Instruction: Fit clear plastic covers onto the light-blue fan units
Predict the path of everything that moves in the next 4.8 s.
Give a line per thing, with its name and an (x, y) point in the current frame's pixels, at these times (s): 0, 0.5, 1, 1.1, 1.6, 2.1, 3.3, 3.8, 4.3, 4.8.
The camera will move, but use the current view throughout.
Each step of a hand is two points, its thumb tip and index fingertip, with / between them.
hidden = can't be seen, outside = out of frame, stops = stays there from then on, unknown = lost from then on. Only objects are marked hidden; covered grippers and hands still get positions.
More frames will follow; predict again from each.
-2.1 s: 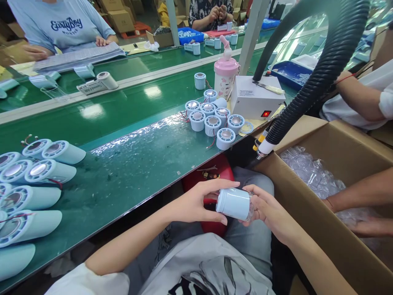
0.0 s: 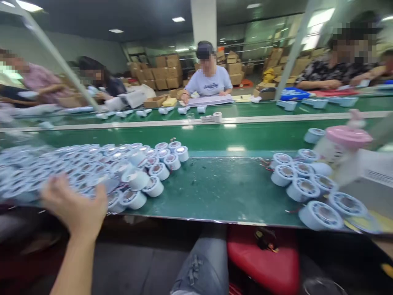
light-blue fan unit: (284, 175) (283, 170) (260, 173) (263, 195) (290, 267) (308, 282) outside outside outside outside
clear plastic cover: hidden hidden hidden outside (328, 293) (325, 294) outside outside outside outside
left hand: (114, 181)/(96, 172) (291, 164)/(279, 165) (263, 171)/(261, 173) (263, 184)/(267, 196) (309, 285)/(310, 274) outside/(329, 275) outside/(345, 284) outside/(344, 288) outside outside/(337, 279)

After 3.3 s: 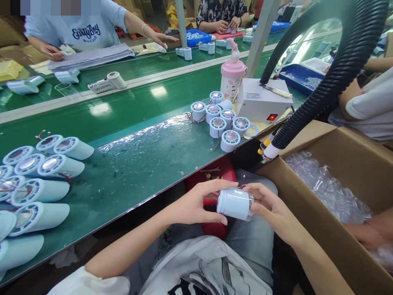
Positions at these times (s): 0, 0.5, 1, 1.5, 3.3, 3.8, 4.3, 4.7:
light-blue fan unit: (198, 111) (198, 111) (198, 111) (198, 111) (191, 112) (175, 124) (206, 190) (212, 196)
clear plastic cover: hidden hidden hidden hidden hidden hidden (235, 197) (234, 188)
left hand: (228, 229)/(239, 185) (226, 228)/(239, 188) (228, 234)/(241, 192) (231, 222)/(236, 185) (196, 106)/(192, 103) (187, 122)/(184, 120) (213, 175)/(217, 179) (223, 199)/(224, 191)
right hand: (250, 201)/(243, 193) (249, 189)/(242, 198) (245, 186)/(238, 212) (245, 221)/(244, 197) unknown

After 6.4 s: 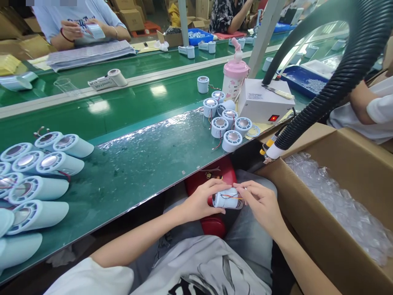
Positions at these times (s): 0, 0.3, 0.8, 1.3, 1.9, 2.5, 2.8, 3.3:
light-blue fan unit: (226, 198) (224, 194) (226, 201) (229, 205) (230, 207) (232, 208) (231, 205) (235, 204)
clear plastic cover: (233, 199) (231, 193) (233, 202) (237, 206) (238, 209) (240, 209) (239, 206) (242, 206)
left hand: (228, 216)/(233, 189) (227, 210)/(229, 181) (225, 223)/(233, 182) (226, 231)/(236, 186) (227, 233)/(237, 188) (227, 235)/(240, 193) (230, 227)/(236, 189) (228, 226)/(239, 185)
right hand: (239, 188)/(245, 207) (250, 183)/(244, 200) (237, 218)/(236, 196) (243, 216)/(240, 194) (245, 197)/(239, 200) (242, 188)/(230, 218) (255, 201)/(234, 197) (245, 221)/(243, 190)

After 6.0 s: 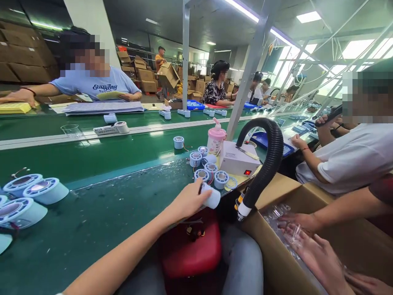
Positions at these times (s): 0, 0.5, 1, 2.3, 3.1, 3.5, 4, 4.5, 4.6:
light-blue fan unit: (210, 196) (195, 271) (204, 263) (208, 276) (209, 276) (213, 276) (211, 273) (211, 281) (211, 283)
clear plastic cover: (294, 235) (235, 262) (221, 270) (223, 281) (223, 280) (225, 281) (223, 277) (225, 287) (224, 290)
left hand: (211, 192)/(209, 194) (212, 250)/(211, 261) outside/(219, 249) outside/(223, 252) outside/(222, 251) outside/(223, 254) outside/(221, 253) outside/(225, 255) outside/(224, 255)
right hand: (305, 232)/(290, 229) (230, 275)/(221, 248) (221, 260)/(225, 280) outside/(226, 260) (232, 257)/(224, 271) (232, 254)/(214, 276) (232, 263)/(219, 281) outside/(226, 266) outside/(223, 272)

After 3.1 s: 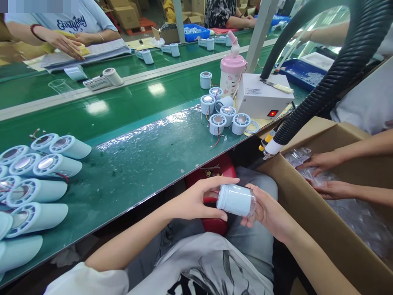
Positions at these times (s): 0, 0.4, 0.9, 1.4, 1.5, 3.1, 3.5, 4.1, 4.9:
light-blue fan unit: (217, 124) (217, 124) (217, 124) (217, 124) (217, 124) (202, 125) (204, 169) (215, 197) (226, 192)
clear plastic cover: hidden hidden hidden hidden hidden hidden (280, 185) (236, 198) (233, 193)
left hand: (229, 224)/(241, 182) (229, 224)/(243, 184) (232, 219)/(239, 184) (232, 231)/(244, 185) (232, 230)/(242, 185) (200, 133)/(210, 121) (206, 150)/(212, 166) (224, 189)/(228, 192) (229, 210)/(231, 178)
right hand: (251, 186)/(241, 197) (247, 185)/(232, 200) (249, 190)/(237, 203) (250, 222)/(246, 193) (249, 222)/(243, 197) unknown

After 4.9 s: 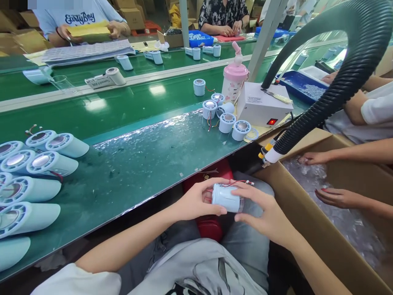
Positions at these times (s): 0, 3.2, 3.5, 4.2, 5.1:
light-blue fan unit: (209, 109) (199, 116) (199, 172) (218, 192) (247, 179)
clear plastic cover: hidden hidden (235, 183) (237, 196) (256, 183)
left hand: (229, 216)/(231, 184) (203, 123)/(205, 116) (205, 155)/(208, 165) (228, 210)/(228, 183) (251, 190)/(252, 172)

